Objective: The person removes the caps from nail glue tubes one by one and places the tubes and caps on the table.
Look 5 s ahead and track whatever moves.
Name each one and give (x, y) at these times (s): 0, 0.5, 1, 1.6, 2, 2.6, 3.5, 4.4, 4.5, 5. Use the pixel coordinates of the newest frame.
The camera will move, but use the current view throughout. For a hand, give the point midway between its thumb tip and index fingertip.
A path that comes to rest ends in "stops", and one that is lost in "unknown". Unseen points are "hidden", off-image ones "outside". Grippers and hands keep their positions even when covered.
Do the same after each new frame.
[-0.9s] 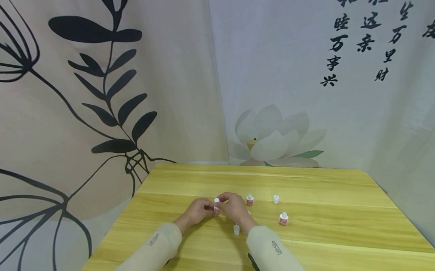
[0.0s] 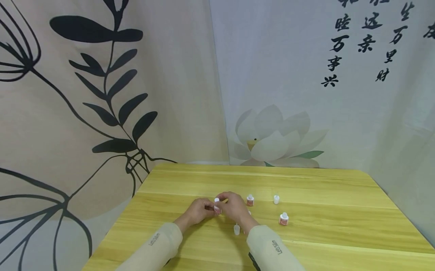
white nail glue cap with brush: (217, 201) (217, 201) (217, 201) (217, 200) (217, 201) (220, 194) (223, 190) stops
right hand: (212, 201) (212, 201) (212, 201) (212, 201) (213, 200) (215, 194) (218, 190) stops

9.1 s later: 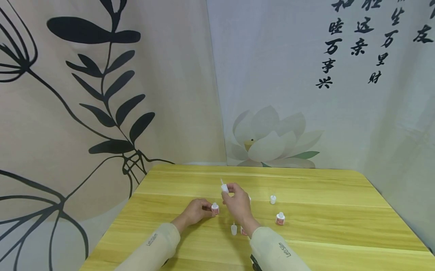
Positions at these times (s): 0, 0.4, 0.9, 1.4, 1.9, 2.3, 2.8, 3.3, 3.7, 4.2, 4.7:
white nail glue cap with brush: (224, 188) (223, 187) (223, 188) (223, 188) (223, 187) (226, 184) (224, 189) (221, 195) (217, 200) (212, 209) (209, 222)
right hand: (219, 190) (218, 190) (218, 189) (218, 190) (218, 190) (221, 186) (218, 192) (216, 197) (211, 204) (206, 212) (203, 225)

